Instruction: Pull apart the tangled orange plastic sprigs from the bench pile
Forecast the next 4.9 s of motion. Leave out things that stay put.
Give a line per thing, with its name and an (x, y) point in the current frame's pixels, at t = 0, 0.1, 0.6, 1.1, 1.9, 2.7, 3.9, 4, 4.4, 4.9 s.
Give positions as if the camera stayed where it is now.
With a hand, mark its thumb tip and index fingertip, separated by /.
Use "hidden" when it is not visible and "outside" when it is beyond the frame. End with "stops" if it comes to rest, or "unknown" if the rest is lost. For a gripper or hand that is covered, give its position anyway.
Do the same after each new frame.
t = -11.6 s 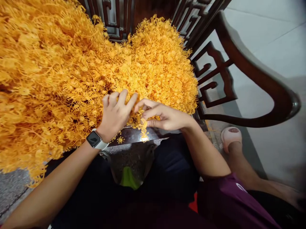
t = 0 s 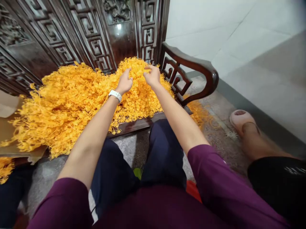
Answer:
small bunch of orange plastic sprigs: hidden hidden hidden (101, 96) (105, 96) (101, 97) (99, 99) (102, 97) (85, 101) (85, 90)
left hand: (134, 77)/(135, 71) (129, 79)/(130, 77) (115, 99)/(112, 96) (99, 97)/(97, 93) (95, 98)/(95, 100) (101, 103)/(99, 102) (95, 99)/(97, 101) (99, 101)/(100, 104) (72, 95)/(80, 101) (83, 90)/(84, 93)
right hand: (145, 73)/(144, 70) (146, 77)/(145, 74) (137, 90)/(133, 90) (103, 93)/(107, 101) (111, 90)/(112, 94) (104, 93)/(104, 93) unknown

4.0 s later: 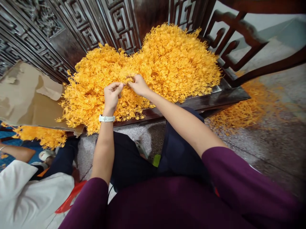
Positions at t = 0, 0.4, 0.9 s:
small bunch of orange plastic sprigs: (125, 79) (110, 83) (109, 72)
left hand: (123, 83)/(124, 86) (98, 77)/(106, 83) (108, 72)/(109, 76)
right hand: (122, 81)/(124, 81) (132, 82)/(131, 82) (133, 92)/(138, 93)

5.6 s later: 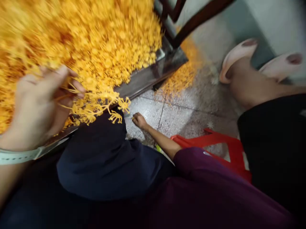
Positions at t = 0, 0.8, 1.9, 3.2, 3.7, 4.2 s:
branched orange plastic sprig: (96, 105) (68, 84) hidden hidden hidden hidden
left hand: (68, 72)/(75, 80) (53, 74)/(61, 66) (91, 81)/(93, 96) unknown

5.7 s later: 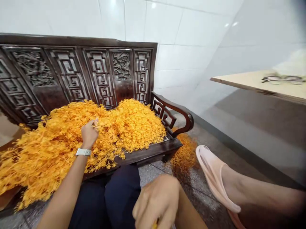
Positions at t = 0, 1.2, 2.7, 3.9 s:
orange plastic sprig: (98, 125) (122, 136) (136, 139) (126, 144)
left hand: (95, 121)/(96, 127) (121, 132)/(124, 128) (127, 143)/(127, 143) (117, 138)/(117, 137)
right hand: outside/(151, 217) (123, 133)/(124, 132) (143, 131)/(142, 132) (133, 141)/(134, 144)

